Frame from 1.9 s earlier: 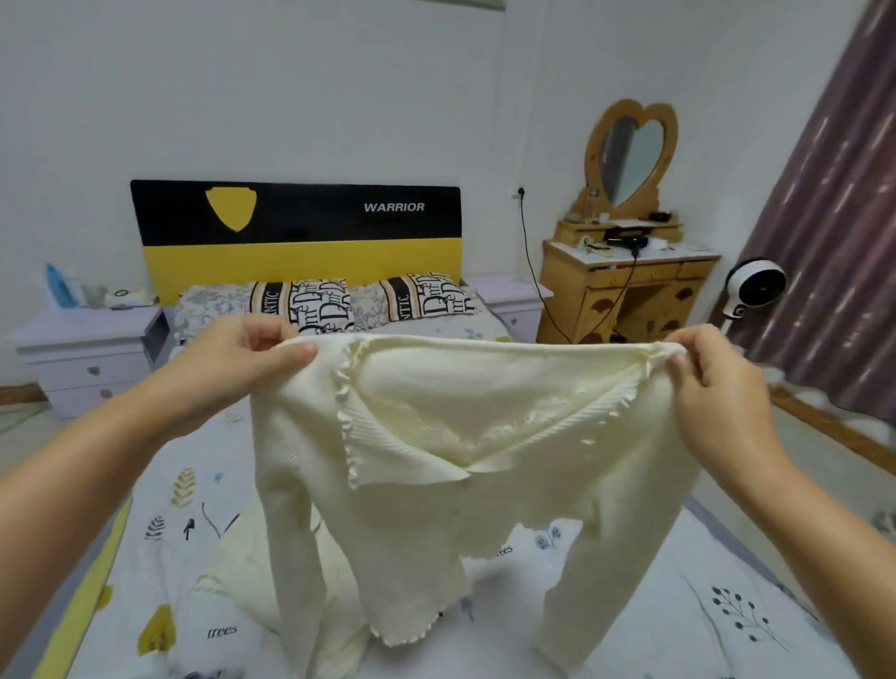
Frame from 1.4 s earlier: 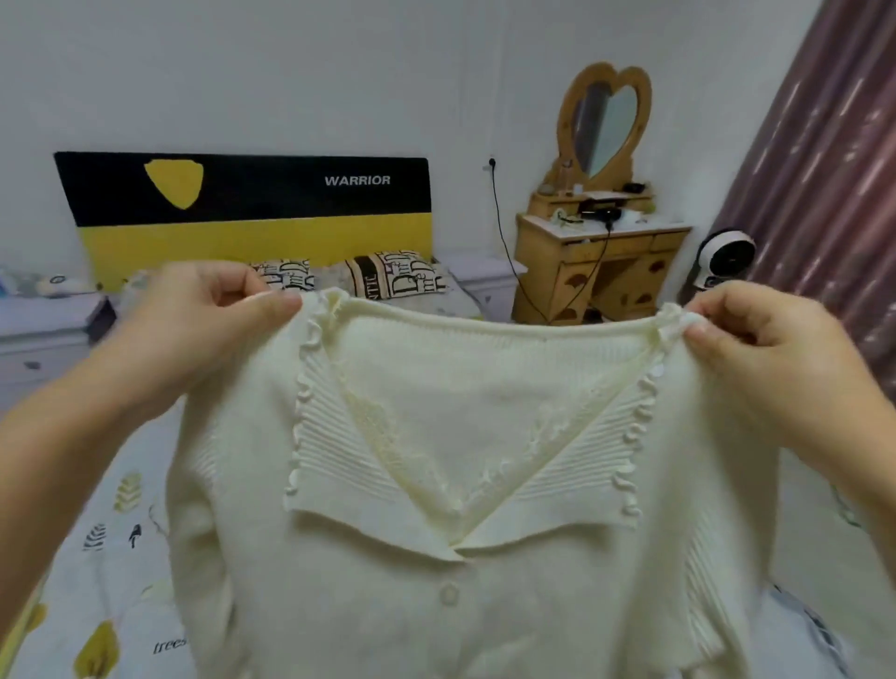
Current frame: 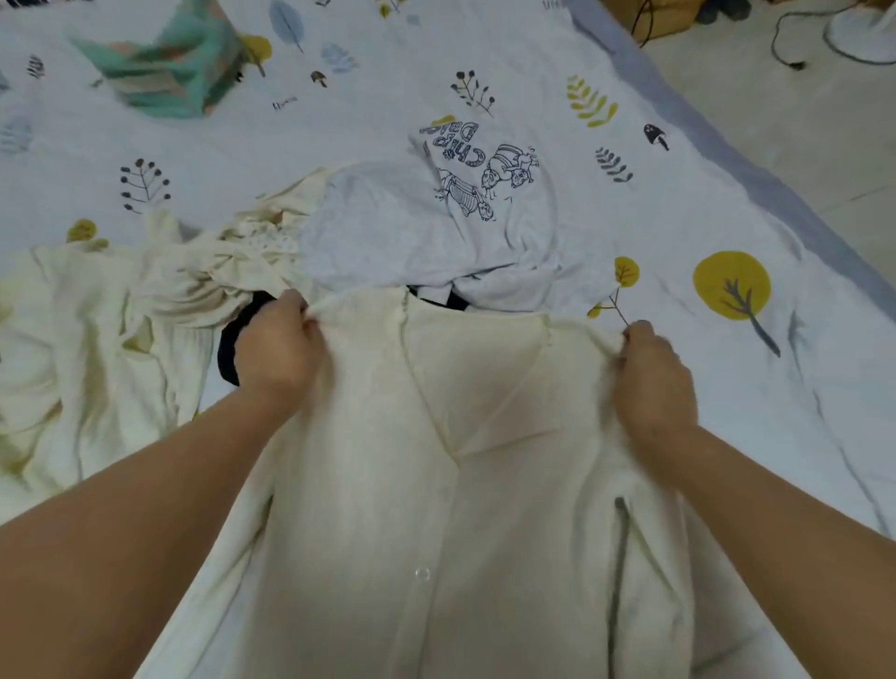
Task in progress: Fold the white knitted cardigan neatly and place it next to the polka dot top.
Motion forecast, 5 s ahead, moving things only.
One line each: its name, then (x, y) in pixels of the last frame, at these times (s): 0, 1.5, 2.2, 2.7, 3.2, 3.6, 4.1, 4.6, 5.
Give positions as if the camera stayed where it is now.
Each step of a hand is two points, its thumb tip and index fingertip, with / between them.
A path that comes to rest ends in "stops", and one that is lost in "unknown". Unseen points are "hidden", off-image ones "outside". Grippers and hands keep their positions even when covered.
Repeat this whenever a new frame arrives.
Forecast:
white knitted button cardigan: (441, 525) (435, 577) (441, 571) (460, 539) (459, 536) (453, 540) (455, 549) (455, 557) (454, 558)
left hand: (300, 320)/(299, 326) (402, 505)/(413, 482) outside (361, 366)/(363, 333) (316, 318)/(294, 278) (383, 373)/(385, 341) (469, 537)/(462, 450) (505, 650)/(502, 549) (538, 644)/(537, 615)
right hand: (643, 360)/(634, 344) (426, 502)/(398, 516) (462, 544)/(469, 499) (521, 615)/(537, 597) (502, 597)/(502, 572) (563, 597)/(577, 533) (549, 649)/(533, 584) (537, 649)/(555, 589) (673, 666)/outside

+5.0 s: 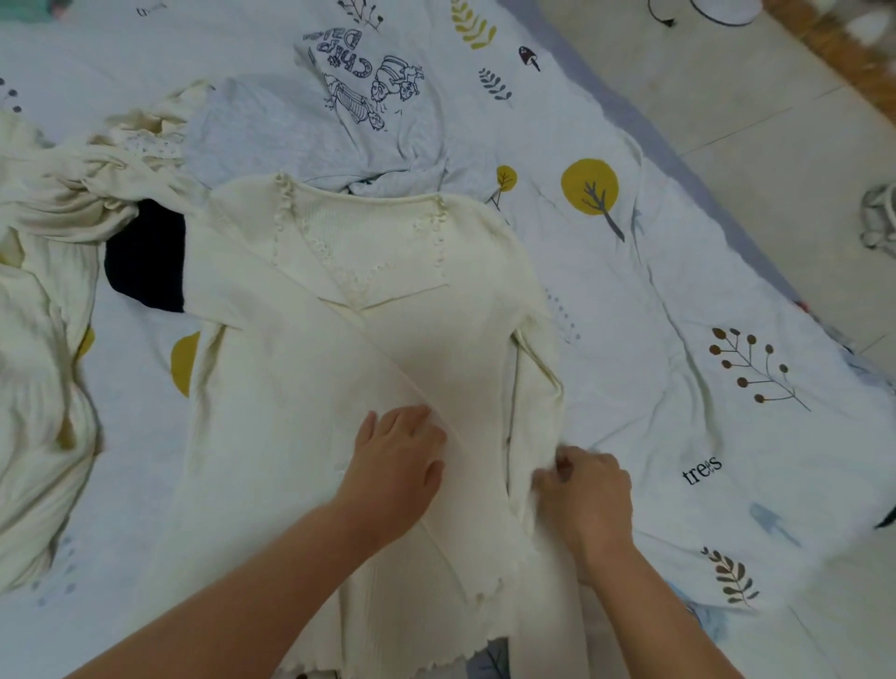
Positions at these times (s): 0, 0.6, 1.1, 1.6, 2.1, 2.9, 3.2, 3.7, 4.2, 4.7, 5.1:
white knitted button cardigan: (364, 420) (343, 420) (346, 421) (335, 418) (338, 415) (350, 411) (356, 414) (354, 412) (354, 412) (356, 425) (354, 429)
left hand: (435, 465)/(437, 453) (424, 341)/(446, 371) (352, 435)/(306, 431) (263, 441)/(268, 429) (197, 457)/(223, 452) (213, 467)/(199, 487) (228, 483)/(208, 493) (210, 479)/(194, 478) (268, 450)/(269, 407) (149, 567)/(239, 483) (141, 585)/(242, 528)
right hand: (539, 467)/(547, 480) (375, 399)/(372, 346) (431, 437)/(452, 373) (226, 645)/(234, 604) (467, 373)/(452, 348) (470, 373)/(451, 330) (542, 343)/(526, 330) (490, 242)/(501, 225) (425, 333)/(444, 285) (579, 578)/(471, 486) (527, 621)/(472, 551)

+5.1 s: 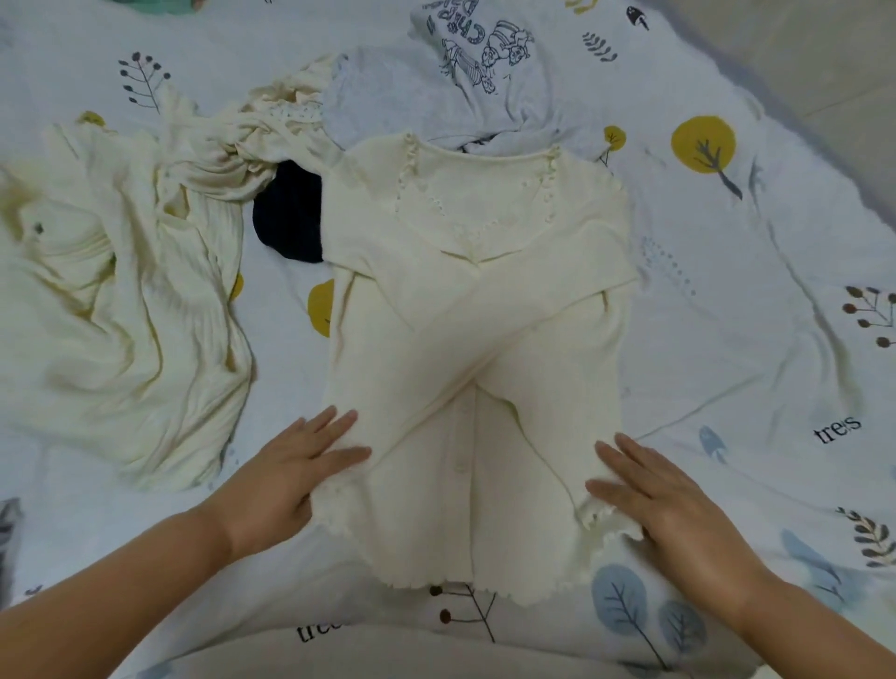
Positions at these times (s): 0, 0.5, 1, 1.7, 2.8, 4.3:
white knitted button cardigan: (473, 371) (487, 261) (479, 258) (488, 349) (491, 334) (377, 309)
left hand: (292, 494)/(378, 451) (371, 242)/(375, 234) (370, 215)/(315, 211) (348, 331)/(324, 319) (465, 363)/(441, 322) (351, 274)/(352, 262)
right hand: (644, 564)/(588, 493) (655, 270)/(643, 270) (611, 221)/(638, 232) (603, 315)/(651, 285) (549, 348)/(569, 311) (335, 348)/(316, 323)

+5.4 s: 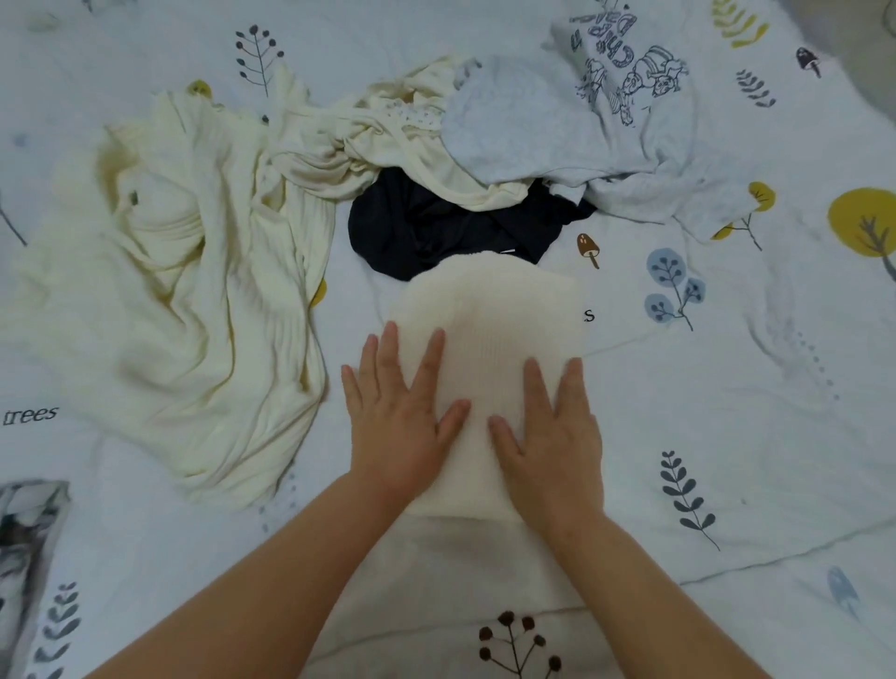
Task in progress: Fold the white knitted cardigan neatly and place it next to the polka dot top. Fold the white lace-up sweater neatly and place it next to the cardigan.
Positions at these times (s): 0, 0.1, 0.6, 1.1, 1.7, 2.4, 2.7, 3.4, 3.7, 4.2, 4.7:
white knitted button cardigan: (487, 385) (491, 385) (488, 402) (245, 402) hidden outside outside outside stops
left hand: (469, 391)/(431, 325) (454, 385)/(399, 323) (448, 430)/(405, 335) outside unknown
right hand: (495, 406)/(540, 350) (536, 399)/(577, 346) (524, 428)/(560, 366) (190, 584)/(340, 264) unknown

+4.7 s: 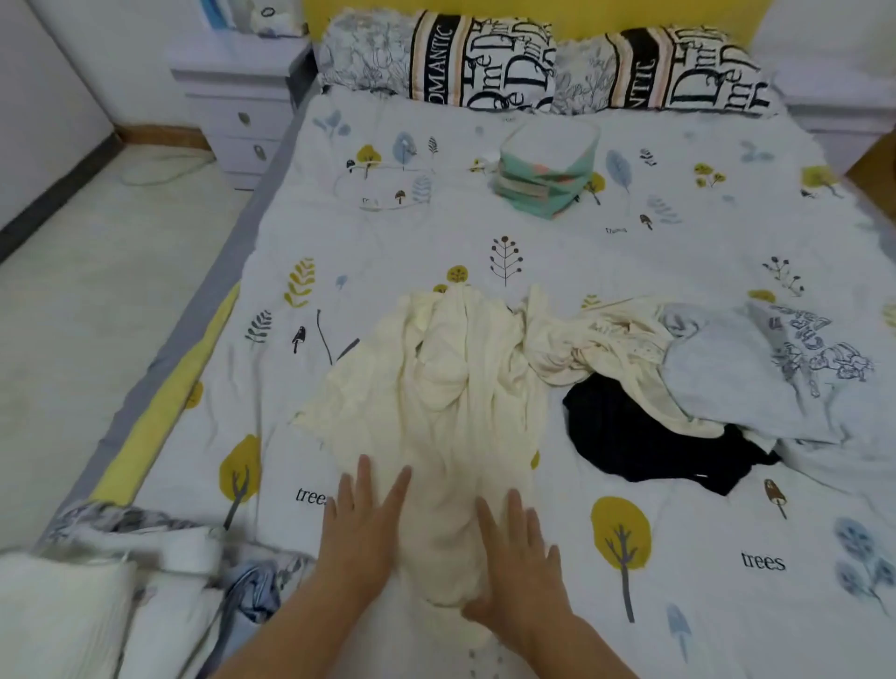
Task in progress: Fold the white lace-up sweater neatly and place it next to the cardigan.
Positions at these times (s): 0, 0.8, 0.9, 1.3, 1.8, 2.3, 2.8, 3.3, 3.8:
white lace-up sweater: (441, 427) (496, 437) (499, 441) hidden hidden hidden hidden hidden hidden
left hand: (372, 525)/(394, 455) (376, 417)/(346, 365) (361, 323)/(278, 331) unknown
right hand: (460, 589)/(480, 485) (767, 376)/(738, 377) unknown

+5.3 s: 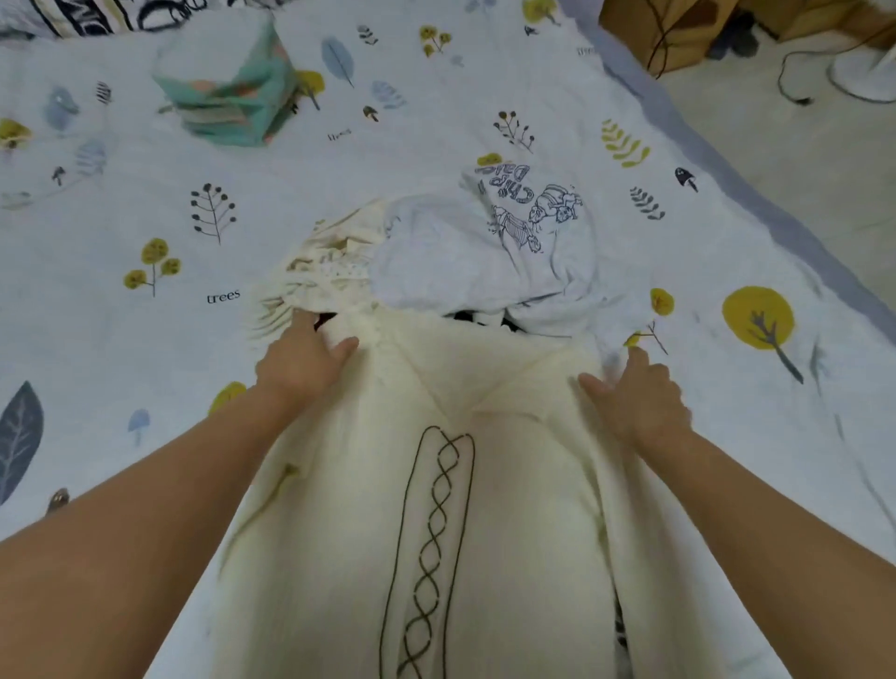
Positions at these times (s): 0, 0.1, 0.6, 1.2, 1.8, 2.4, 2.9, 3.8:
white lace-up sweater: (437, 518) (436, 515) (432, 519) (428, 544) (374, 583) (444, 546) (450, 554) (461, 532)
left hand: (353, 337)/(312, 315) (349, 375)/(310, 353) (375, 411)/(361, 382) (309, 493)/(313, 465) (193, 481)/(176, 479) outside/(293, 625) (414, 588)/(424, 582) (338, 320)/(346, 300)
right hand: (583, 371)/(628, 353) (571, 402)/(613, 384) (504, 425)/(520, 421) (481, 385)/(488, 392) (401, 488)/(396, 497) (435, 503)/(478, 490) (501, 526)/(479, 506) (452, 569)/(493, 528)

